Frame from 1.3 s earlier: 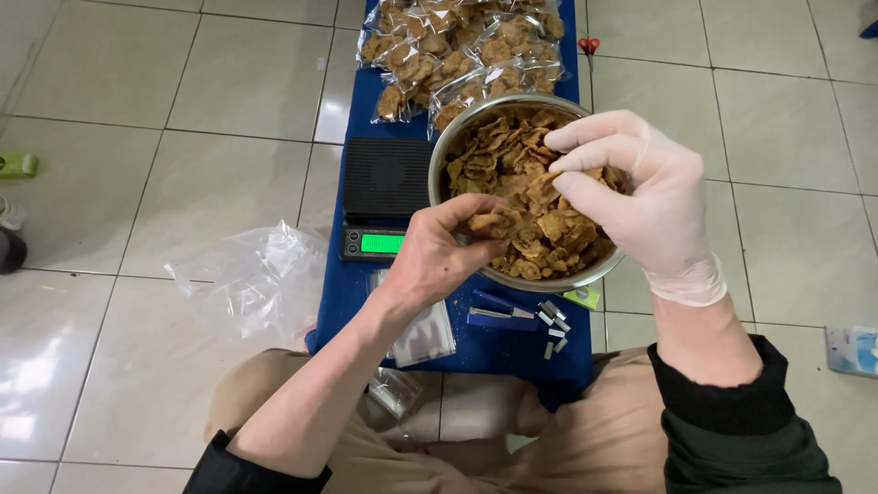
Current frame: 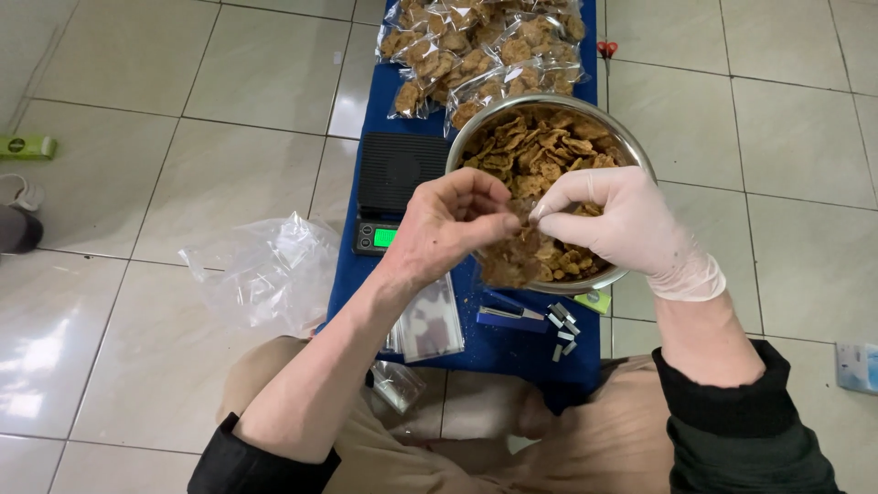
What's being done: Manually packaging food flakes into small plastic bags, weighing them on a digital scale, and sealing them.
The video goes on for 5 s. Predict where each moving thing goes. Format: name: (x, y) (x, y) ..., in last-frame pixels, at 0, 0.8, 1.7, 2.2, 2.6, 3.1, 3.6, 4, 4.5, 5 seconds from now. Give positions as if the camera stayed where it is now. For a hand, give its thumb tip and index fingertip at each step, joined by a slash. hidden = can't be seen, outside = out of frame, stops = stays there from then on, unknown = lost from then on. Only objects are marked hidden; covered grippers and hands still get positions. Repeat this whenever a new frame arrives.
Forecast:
small clear plastic bag of flakes: (510, 252) (376, 153) (398, 171) (398, 171) (398, 171) (398, 171) (398, 171) (397, 171) (377, 164) (498, 247)
left hand: (518, 225)/(512, 200) (341, 145)/(333, 130) (356, 169)/(360, 168) (328, 172)/(336, 177) (352, 166)/(343, 182) (359, 174)/(347, 179) (358, 172)/(346, 167) (360, 174)/(353, 167) (352, 162)/(354, 161) (465, 236)/(470, 236)
right hand: (538, 221)/(532, 218) (572, 209)/(558, 183) (555, 239)/(541, 219) (556, 238)/(544, 220) (554, 238)/(542, 220) (555, 238)/(543, 220) (556, 237)/(544, 221) (557, 238)/(544, 221) (556, 229)/(546, 214) (508, 228)/(495, 202)

